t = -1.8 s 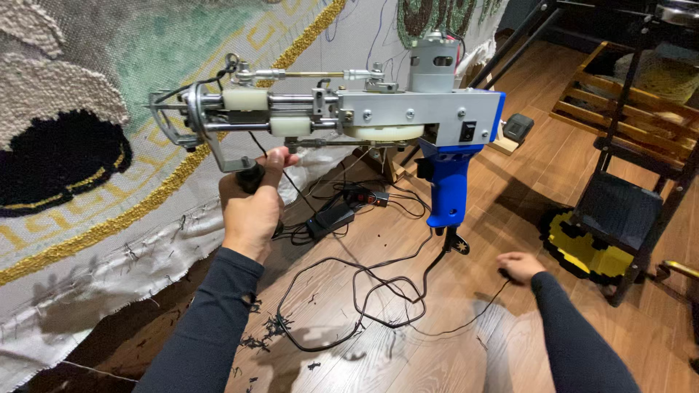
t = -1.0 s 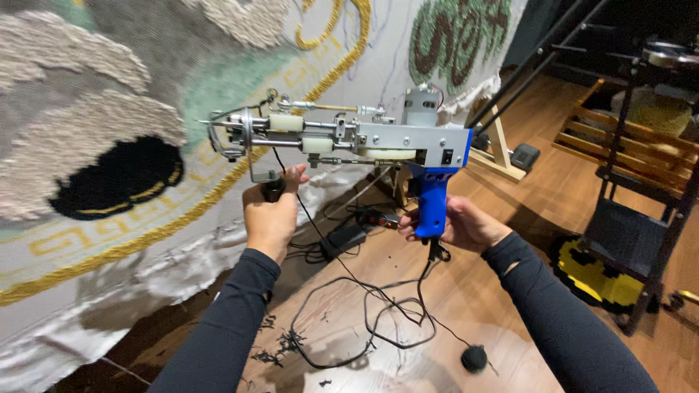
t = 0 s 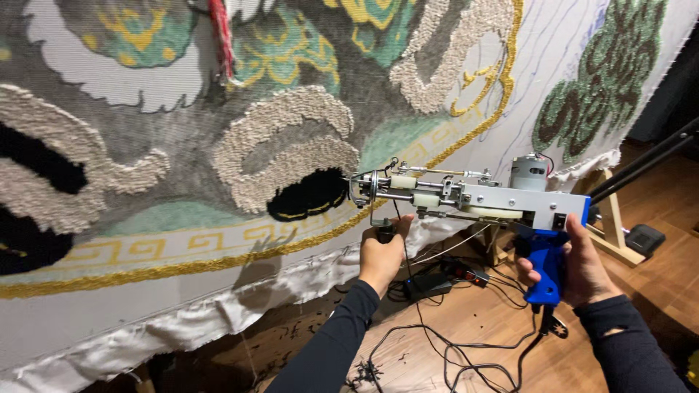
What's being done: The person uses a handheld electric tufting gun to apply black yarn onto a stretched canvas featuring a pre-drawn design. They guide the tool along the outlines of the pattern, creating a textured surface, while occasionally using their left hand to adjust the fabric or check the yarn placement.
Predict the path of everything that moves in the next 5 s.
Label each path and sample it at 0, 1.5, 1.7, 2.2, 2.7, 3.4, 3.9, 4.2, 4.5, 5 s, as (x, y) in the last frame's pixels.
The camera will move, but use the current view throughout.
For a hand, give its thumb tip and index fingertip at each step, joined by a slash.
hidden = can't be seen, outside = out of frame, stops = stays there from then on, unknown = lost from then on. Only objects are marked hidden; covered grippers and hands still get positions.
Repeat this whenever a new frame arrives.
tufting gun with blue handle: (486, 201) (467, 234) (481, 228) (497, 233) (526, 232) (506, 254) (496, 273) (505, 271) (523, 256) (507, 237)
ball of black yarn with trailing strand: (412, 286) (412, 286) (412, 286) (412, 286) (412, 286) (440, 186) (447, 226) (419, 228) (359, 308) (359, 308)
left hand: (408, 219)/(413, 221) (397, 240)/(399, 259) (401, 245)/(411, 242) (414, 254)/(416, 251) (400, 264)/(414, 234) (443, 159)/(452, 154) (446, 209)/(463, 209) (409, 220)/(430, 221) (392, 262)/(399, 260) (400, 255)/(419, 250)
right hand: (575, 217)/(519, 236) (511, 271)/(517, 286) (533, 266)/(519, 275) (562, 266)/(517, 274) (593, 267)/(539, 274) (591, 285)/(536, 295) (591, 297)/(532, 308) (605, 297)/(542, 308) (623, 288)/(553, 297) (586, 272)/(529, 282)

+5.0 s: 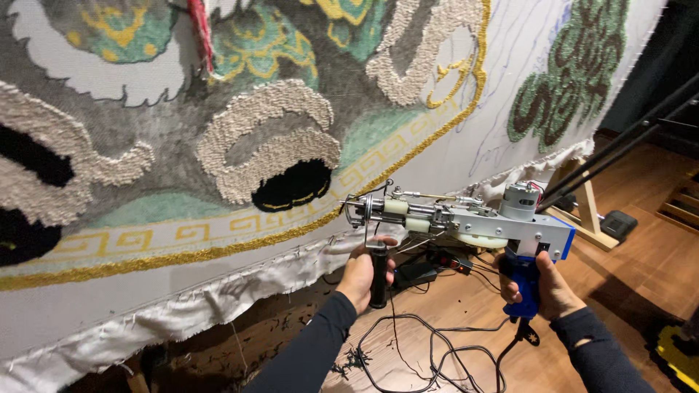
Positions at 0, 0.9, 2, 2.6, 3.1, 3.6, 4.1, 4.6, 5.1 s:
tufting gun with blue handle: (475, 226) (460, 230) (416, 261) (401, 252) (396, 250) (379, 246) (359, 250) (403, 257) (421, 250)
left hand: (377, 246)/(394, 241) (362, 262)/(382, 266) (306, 259)/(329, 288) (296, 254)/(318, 283) (293, 250)/(314, 280) (282, 239)/(302, 271) (282, 249)/(273, 265) (317, 271)/(308, 279) (337, 267)/(327, 278)
right hand: (546, 255)/(497, 267) (522, 254)/(482, 269) (438, 314)/(424, 311) (422, 307)/(411, 302) (416, 304)/(406, 300) (392, 299)/(384, 296) (357, 300)/(348, 296) (419, 322)/(404, 311) (457, 309)/(454, 300)

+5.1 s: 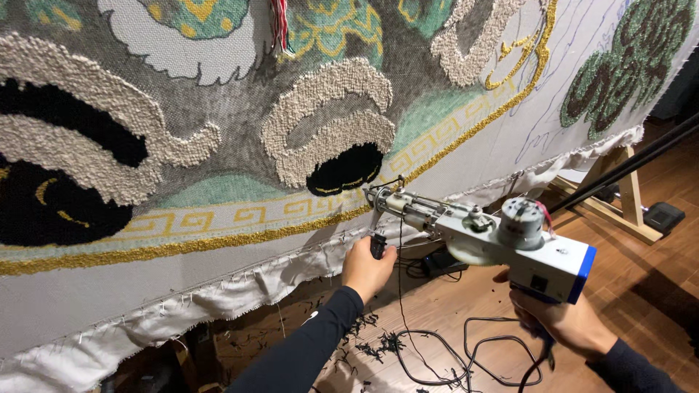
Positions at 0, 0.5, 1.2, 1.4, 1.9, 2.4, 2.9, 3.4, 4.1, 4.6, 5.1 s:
tufting gun with blue handle: (481, 235) (460, 234) (458, 231) (457, 228) (456, 225) (448, 216) (444, 202) (442, 202) (442, 199) (436, 201) (435, 201)
left hand: (392, 248)/(380, 258) (385, 239)/(377, 246) (381, 240)/(382, 242) (381, 238)/(382, 241) (383, 236)/(382, 239) (377, 229)/(379, 233) (381, 211)/(375, 222) (372, 214)/(371, 226) (372, 212)/(368, 226) (369, 214)/(367, 227) (363, 218)/(367, 225)
right hand: (516, 296)/(510, 286) (511, 283)/(513, 269) (518, 269)/(508, 238) (523, 266)/(509, 234) (518, 260)/(507, 230) (503, 248)/(492, 210) (505, 209)/(480, 173) (502, 209)/(482, 179) (498, 214)/(483, 180) (493, 214)/(476, 182) (496, 218)/(484, 179)

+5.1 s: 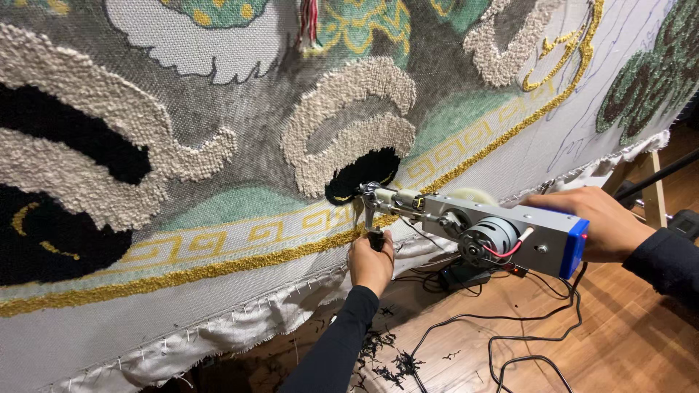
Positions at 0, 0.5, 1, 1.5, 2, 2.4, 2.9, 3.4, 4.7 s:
tufting gun with blue handle: (467, 219) (468, 221) (466, 223) (462, 226) (472, 225) (539, 222) (550, 214) (583, 204) (607, 198)
left hand: (384, 236)/(388, 244) (382, 242)/(385, 248) (382, 240)/(376, 246) (381, 238)/(376, 251) (395, 242)/(383, 244) (455, 239)/(456, 233) (475, 232)/(469, 225) (490, 234)/(492, 230) (406, 238)/(387, 192)
right hand: (541, 241)/(524, 197) (540, 244)/(523, 199) (532, 254)/(520, 210) (521, 263)/(511, 218) (531, 271)/(528, 250) (583, 275)/(588, 281) (592, 273)/(597, 274) (619, 271)/(617, 272) (647, 264)/(649, 279)

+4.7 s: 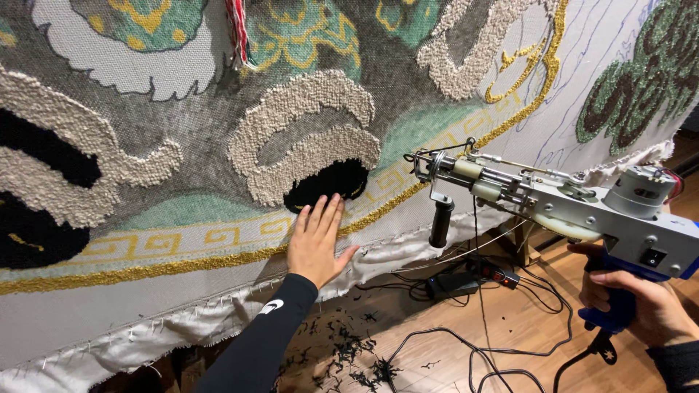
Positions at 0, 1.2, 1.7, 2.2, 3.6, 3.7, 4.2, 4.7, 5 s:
tufting gun with blue handle: (562, 207) (565, 210) (575, 215) (543, 223) (527, 231) (526, 232) (517, 232) (505, 233) (494, 233)
left hand: (357, 246)/(338, 200) (339, 260)/(340, 213) (334, 254)/(332, 210) (451, 263)/(430, 230) (443, 256)/(440, 262) (439, 253)/(440, 260) (436, 258)/(442, 263) (427, 252)/(431, 258) (419, 249)/(425, 252)
right hand: (600, 275)/(602, 291) (606, 277)/(599, 290) (618, 290)/(598, 274) (586, 285)/(586, 295) (574, 291)/(544, 277) (570, 292)/(542, 278) (563, 292)/(574, 309) (549, 289)/(563, 306) (538, 286)/(540, 298)

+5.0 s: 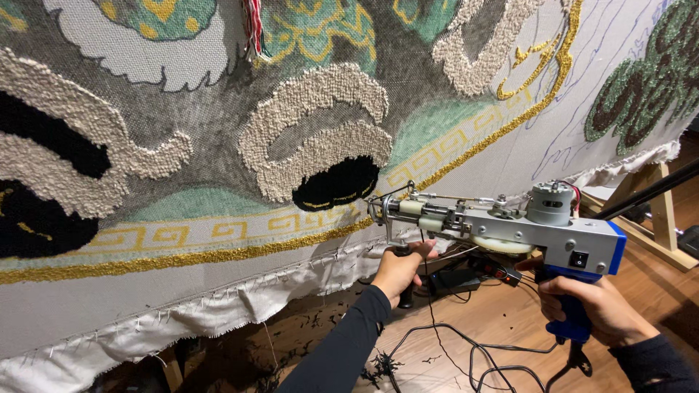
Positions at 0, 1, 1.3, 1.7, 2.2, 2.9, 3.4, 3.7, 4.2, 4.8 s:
tufting gun with blue handle: (505, 229) (487, 221) (476, 221) (440, 234) (444, 230) (443, 224) stops
left hand: (429, 243)/(434, 247) (421, 234)/(420, 241) (412, 230)/(412, 238) (397, 229)/(391, 242) (374, 235)/(368, 248) (370, 236)/(371, 242) (368, 234)/(369, 247) (368, 239)/(376, 241) (366, 233)/(368, 242) (366, 246)/(369, 249)
right hand: (548, 283)/(550, 295) (528, 275)/(531, 287) (518, 278)/(515, 282) (494, 285)/(495, 256) (505, 264)/(494, 223) (514, 246)/(494, 208) (505, 254)/(488, 207) (504, 249)/(490, 204) (500, 250)/(490, 205) (494, 252)/(488, 206)

